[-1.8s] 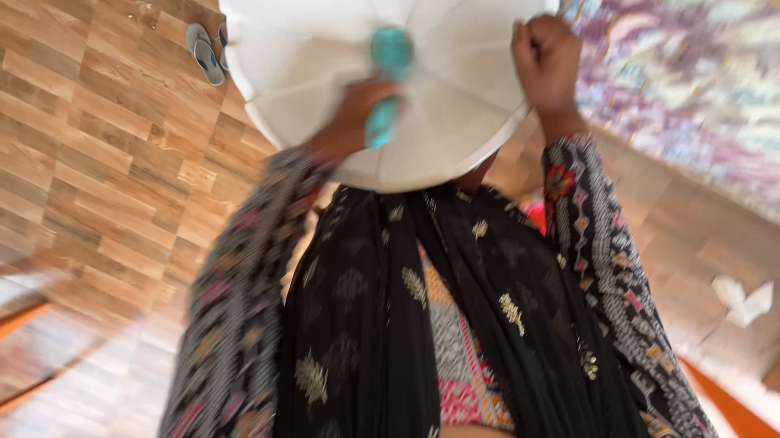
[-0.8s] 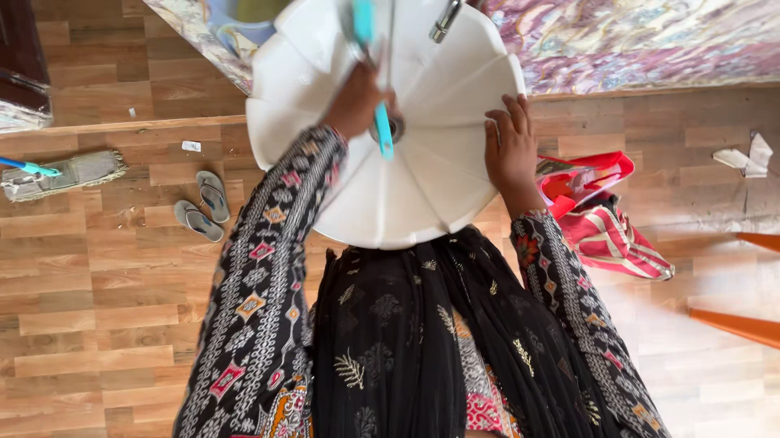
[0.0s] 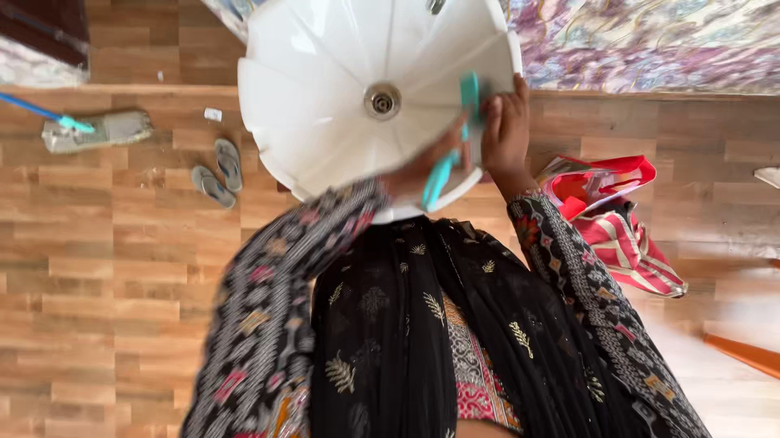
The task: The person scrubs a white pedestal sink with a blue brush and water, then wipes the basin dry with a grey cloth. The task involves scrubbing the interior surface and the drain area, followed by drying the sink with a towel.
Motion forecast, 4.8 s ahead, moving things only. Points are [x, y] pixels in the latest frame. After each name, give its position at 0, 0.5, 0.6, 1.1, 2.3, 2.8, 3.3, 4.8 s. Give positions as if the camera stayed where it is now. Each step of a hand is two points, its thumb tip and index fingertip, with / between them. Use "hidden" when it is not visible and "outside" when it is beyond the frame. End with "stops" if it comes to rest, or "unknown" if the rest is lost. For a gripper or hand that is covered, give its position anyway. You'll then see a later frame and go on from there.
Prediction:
teal scrub brush: [458, 137] [406, 128] [441, 169] [442, 163] [467, 130] [470, 129] [454, 104] [680, 79]
left hand: [450, 164]/[462, 133] [426, 136]/[428, 113] [447, 173]/[455, 145] [429, 197]/[407, 192] [445, 168]/[433, 174] [444, 171]/[433, 170] [463, 175]/[455, 156] [534, 140]/[559, 106]
right hand: [497, 101]/[485, 103] [541, 113]/[521, 104] [551, 123]/[533, 110] [564, 76]/[566, 72] unknown

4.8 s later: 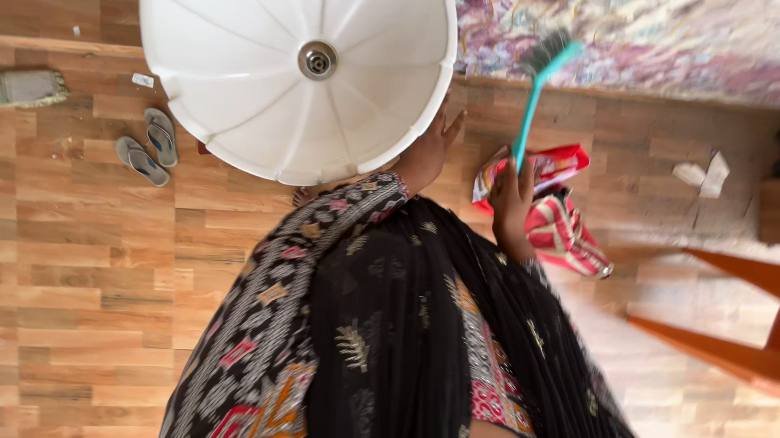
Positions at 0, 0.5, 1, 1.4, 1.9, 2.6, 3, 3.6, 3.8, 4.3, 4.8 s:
teal scrub brush: [534, 97] [507, 108] [448, 127] hidden hidden [449, 162] stops
grey striped cloth: hidden hidden [383, 179] [207, 234] [135, 117] [233, 112] [241, 120] [200, 197] [208, 205] [194, 192] [149, 139]
left hand: [437, 141]/[460, 110] [422, 128]/[416, 119] [364, 199]/[372, 190] [208, 250]/[211, 234] [95, 174]/[93, 168] [190, 133]/[189, 127] [208, 147]/[209, 145] [180, 232]/[190, 231] [177, 231]/[188, 230] [169, 226]/[169, 224] [123, 169]/[135, 159]
right hand: [511, 164]/[508, 157] [495, 163]/[487, 163] [437, 126]/[447, 106] [435, 135]/[439, 121] [475, 122]/[474, 110] [437, 217]/[436, 214] [412, 222]/[417, 215] [323, 194]/[363, 153] [320, 201]/[351, 161] [317, 196]/[331, 184] [327, 179]/[329, 180]

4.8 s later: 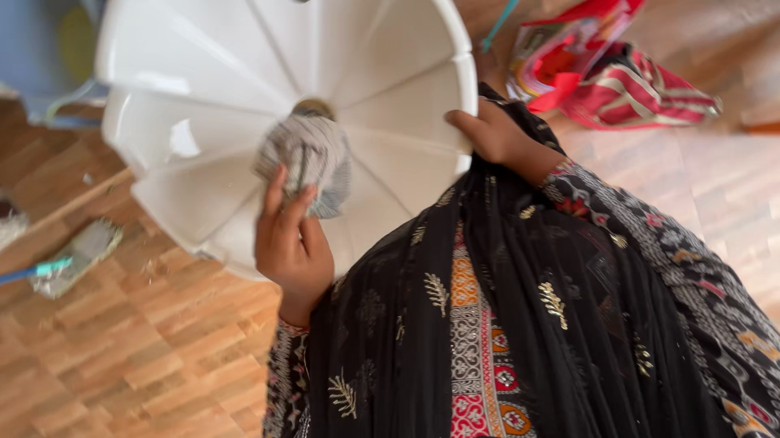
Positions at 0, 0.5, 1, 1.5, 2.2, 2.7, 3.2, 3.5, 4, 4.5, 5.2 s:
teal scrub brush: [506, 13] [506, 13] [506, 13] [506, 13] [506, 13] [506, 13] [640, 0] outside [466, 19] hidden hidden
grey striped cloth: [305, 162] [309, 146] [312, 161] [309, 177] [311, 170] [303, 165] [279, 146] [272, 120] [282, 138] [282, 138] [292, 121]
left hand: [300, 205]/[308, 187] [281, 151]/[281, 128] [296, 151]/[303, 133] [318, 165]/[326, 148] [330, 162]/[339, 146] [335, 155]/[344, 136] [327, 142]/[332, 126] [321, 116]/[323, 104] [296, 182]/[259, 165] [273, 191]/[236, 175] [319, 209]/[278, 182]
right hand: [450, 116]/[447, 120] [445, 126]/[442, 129] [450, 132]/[445, 130] [449, 141]/[447, 137] [518, 169]/[551, 160] [551, 227]/[557, 223] [576, 57]/[580, 40] [608, 32]/[622, 21] [444, 89]/[450, 70] [437, 93]/[437, 70] [322, 107]/[302, 96]

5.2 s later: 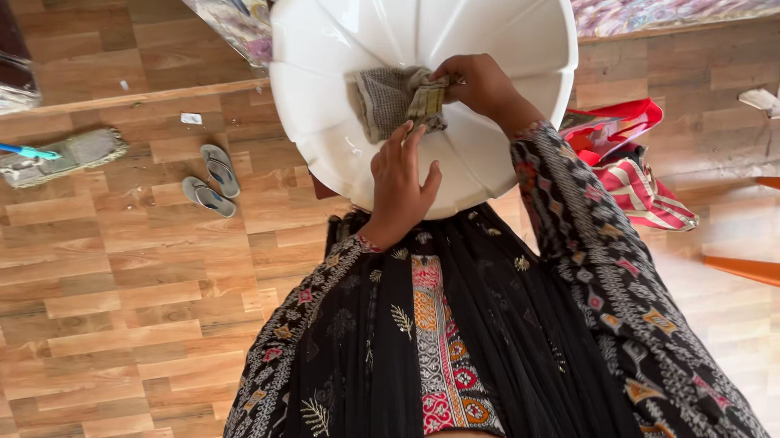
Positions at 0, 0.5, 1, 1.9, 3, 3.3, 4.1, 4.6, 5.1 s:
grey striped cloth: [402, 101] [435, 129] [408, 103] [435, 125] [444, 77] [444, 88] [442, 11] [417, 102] [436, 152]
left hand: [434, 165]/[420, 127] [436, 128]/[429, 103] [365, 84]/[366, 68] [319, 105]/[320, 75] [323, 57]/[309, 31] [321, 35]/[319, 16] [321, 8]/[322, 1] [404, 110]/[388, 98] [447, 185]/[435, 147]
right hand: [446, 94]/[435, 79] [453, 114]/[448, 83] [515, 88]/[498, 69] [556, 64]/[555, 51] [590, 36]/outside [588, 30]/outside outside [449, 97]/[441, 70] [449, 170]/[445, 138]

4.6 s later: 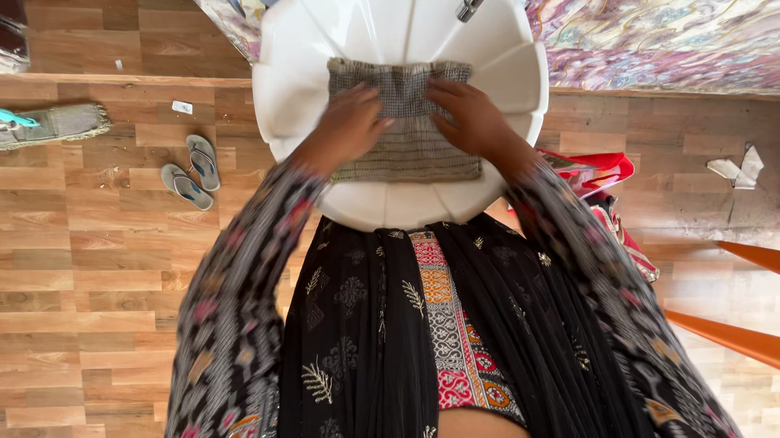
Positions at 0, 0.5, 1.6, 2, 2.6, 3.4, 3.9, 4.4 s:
grey striped cloth: [405, 122] [418, 168] [419, 65] [410, 156] [459, 72] [432, 118] [356, 123] [383, 132]
left hand: [388, 130]/[373, 115] [422, 210]/[416, 169] [417, 106]/[416, 64] [412, 189]/[415, 152] [468, 108]/[468, 71] [455, 155]/[438, 128] [365, 150]/[348, 124] [385, 156]/[377, 144]
right hand: [433, 125]/[429, 97] [426, 195]/[427, 162] [419, 92]/[428, 52] [420, 180]/[426, 146] [480, 85]/[478, 52] [461, 145]/[450, 127] [379, 145]/[373, 128] [399, 149]/[398, 129]

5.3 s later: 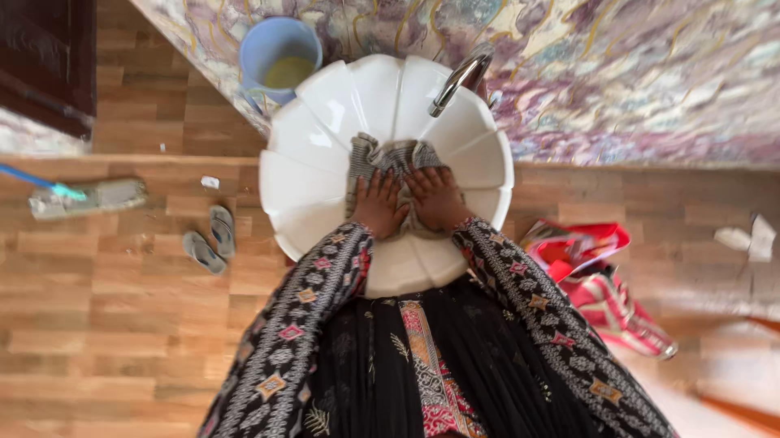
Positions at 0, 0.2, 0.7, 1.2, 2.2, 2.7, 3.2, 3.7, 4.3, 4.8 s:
grey striped cloth: [400, 176] [394, 167] [393, 180] [403, 182] [416, 199] [402, 182] [432, 192] [463, 206] [453, 212] [439, 196]
left hand: [406, 208]/[396, 181] [398, 203]/[392, 175] [388, 203]/[391, 173] [401, 201]/[401, 178] [401, 210]/[412, 193] [387, 196]/[401, 174] [422, 214]/[429, 189] [451, 232]/[461, 212] [434, 242]/[449, 220] [410, 213]/[427, 199]
right hand: [412, 199]/[408, 176] [406, 190]/[405, 166] [393, 205]/[401, 183] [413, 205]/[413, 188] [411, 221]/[421, 202] [390, 203]/[406, 188] [435, 217]/[448, 205] [467, 224]/[476, 207] [451, 234]/[465, 217] [425, 214]/[445, 204]

